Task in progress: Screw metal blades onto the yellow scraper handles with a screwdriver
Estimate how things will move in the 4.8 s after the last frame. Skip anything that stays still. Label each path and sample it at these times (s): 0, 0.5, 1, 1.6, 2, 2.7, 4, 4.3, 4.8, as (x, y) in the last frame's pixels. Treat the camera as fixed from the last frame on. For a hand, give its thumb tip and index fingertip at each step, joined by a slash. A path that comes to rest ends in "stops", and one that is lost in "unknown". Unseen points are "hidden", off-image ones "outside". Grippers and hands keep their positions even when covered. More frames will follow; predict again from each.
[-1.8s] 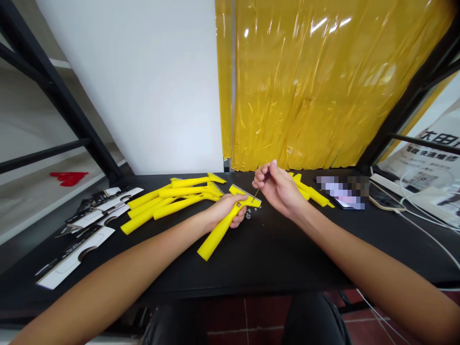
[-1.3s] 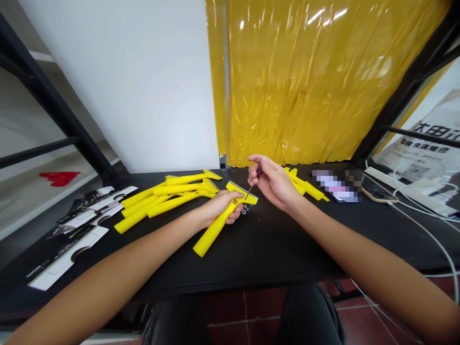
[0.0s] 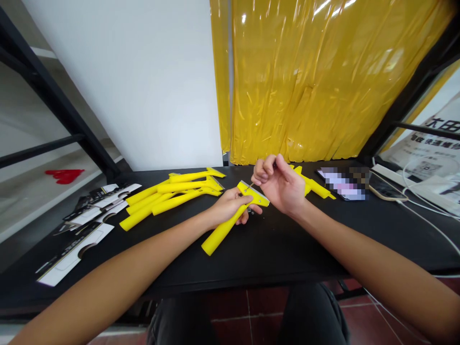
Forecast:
yellow scraper handle: (231, 220) (232, 221) (230, 226) (235, 233) (234, 234) (234, 233) (234, 224) stops
small dark-handled screwdriver: (262, 176) (261, 176) (260, 181) (265, 185) (263, 188) (260, 185) (262, 179) stops
thin metal blade: (254, 190) (255, 191) (265, 201) (274, 214) (273, 214) (276, 217) hidden hidden hidden
left hand: (257, 197)/(256, 199) (258, 198)/(255, 198) (262, 205)/(266, 217) (268, 216)/(273, 227) (269, 216)/(273, 227) (268, 216)/(274, 226) (259, 199)/(259, 197) stops
right hand: (279, 153)/(275, 175) (275, 156)/(271, 175) (273, 153)/(267, 170) (271, 152)/(266, 174) (268, 157)/(272, 183) (268, 165)/(267, 174) (273, 152)/(264, 169) (272, 153)/(264, 166) (275, 150)/(264, 171)

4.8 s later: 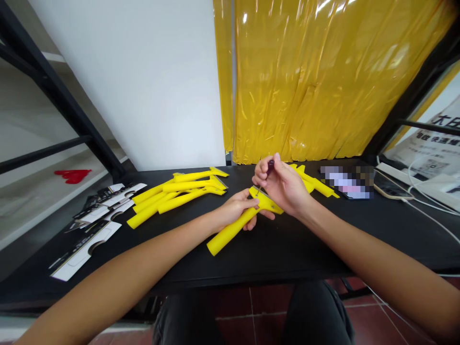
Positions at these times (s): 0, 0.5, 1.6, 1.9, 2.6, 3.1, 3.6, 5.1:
yellow scraper handle: (239, 224) (240, 223) (240, 224) (239, 224) (225, 202) (241, 196) stops
thin metal blade: hidden hidden hidden hidden (252, 172) (256, 192) (258, 193) hidden
left hand: (263, 199)/(264, 197) (263, 198)/(263, 194) (263, 199)/(262, 197) (264, 199)/(262, 197) (249, 180)/(248, 174) (248, 202)/(250, 200) (246, 203)/(251, 192) (246, 201)/(247, 194)
right hand: (279, 149)/(268, 170) (283, 147)/(269, 164) (280, 150)/(267, 167) (283, 146)/(267, 164) (273, 155)/(268, 158) (259, 206)/(248, 183) (262, 208)/(248, 178) (281, 174)/(280, 152)

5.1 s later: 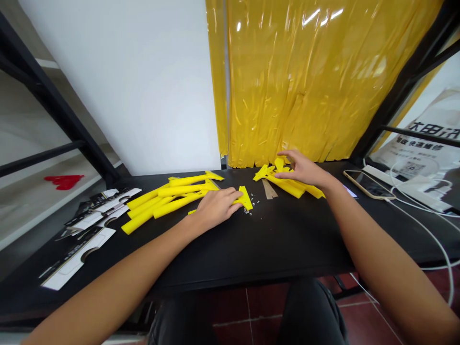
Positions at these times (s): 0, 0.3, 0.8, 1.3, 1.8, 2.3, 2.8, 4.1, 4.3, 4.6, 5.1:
yellow scraper handle: (234, 201) (234, 201) (235, 200) (233, 195) (221, 202) (225, 209) (226, 210) (253, 171) (279, 167) (281, 176) (281, 178)
left hand: (240, 204)/(241, 197) (240, 204)/(241, 197) (240, 204)/(242, 197) (237, 197)/(240, 189) (236, 180)/(232, 177) (245, 193)/(245, 186) (245, 196)/(244, 185) (215, 169)/(215, 167) (205, 185)/(208, 178) (204, 190)/(209, 185) (213, 181)/(218, 176)
right hand: (274, 178)/(273, 157) (270, 191)/(265, 173) (296, 170)/(300, 160) (291, 169)/(296, 175) (261, 168)/(261, 169) (244, 185)/(243, 185) (246, 189)/(247, 188) (261, 180)/(262, 181) (281, 171)/(286, 173) (284, 177)/(290, 178) (271, 174)/(277, 170)

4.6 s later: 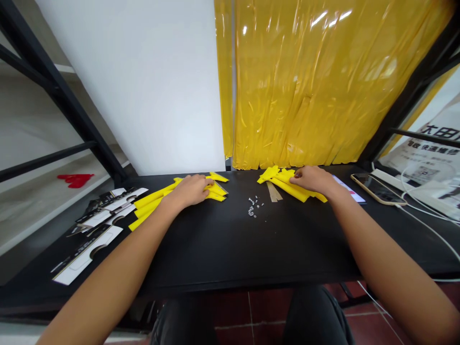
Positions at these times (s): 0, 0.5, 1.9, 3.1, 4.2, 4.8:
small dark-handled screwdriver: hidden hidden hidden (269, 181) (265, 182) (270, 197)
yellow scraper handle: (197, 189) (202, 186) (230, 208) (226, 210) (224, 217) (230, 228)
left hand: (209, 190)/(214, 186) (218, 182)/(223, 177) (241, 179)/(240, 188) (245, 189)/(241, 192) (248, 196)/(245, 200) (259, 213)/(263, 219)
right hand: (290, 180)/(295, 180) (276, 176)/(282, 172) (300, 161)/(285, 165) (275, 177)/(265, 181) (268, 178)/(267, 178) (273, 186)/(264, 194)

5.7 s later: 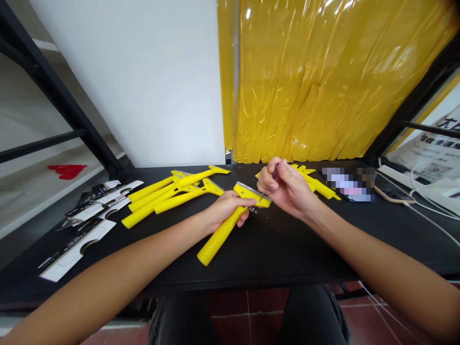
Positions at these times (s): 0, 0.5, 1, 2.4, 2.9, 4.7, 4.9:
left hand: (259, 201)/(259, 208) (259, 201)/(256, 207) (259, 201)/(257, 206) (260, 200)/(255, 202) (258, 199)/(254, 203) (252, 194)/(246, 196) (252, 194)/(246, 197)
right hand: (280, 160)/(272, 175) (282, 158)/(271, 180) (279, 163)/(267, 179) (280, 160)/(272, 174) (279, 159)/(267, 175) (333, 183)/(348, 184) (332, 171)/(353, 167)

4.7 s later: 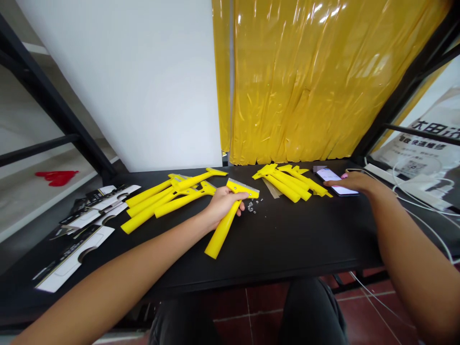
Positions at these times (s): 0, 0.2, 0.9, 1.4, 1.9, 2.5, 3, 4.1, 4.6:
small dark-handled screwdriver: hidden hidden hidden (273, 169) (266, 174) (257, 177) (261, 179) stops
left hand: (251, 194)/(245, 197) (251, 194)/(245, 198) (240, 188)/(238, 191) (243, 188)/(240, 191) (245, 189)/(241, 193) (248, 191)/(246, 194) (254, 194)/(250, 199) (257, 193)/(254, 196) (253, 190)/(256, 191)
right hand: (325, 182)/(339, 182) (323, 170)/(342, 166) (249, 191)/(243, 191) (273, 158)/(264, 167) (268, 164)/(262, 176) (263, 170)/(254, 171) (268, 163)/(257, 170) (270, 160)/(259, 164) (270, 160)/(263, 169)

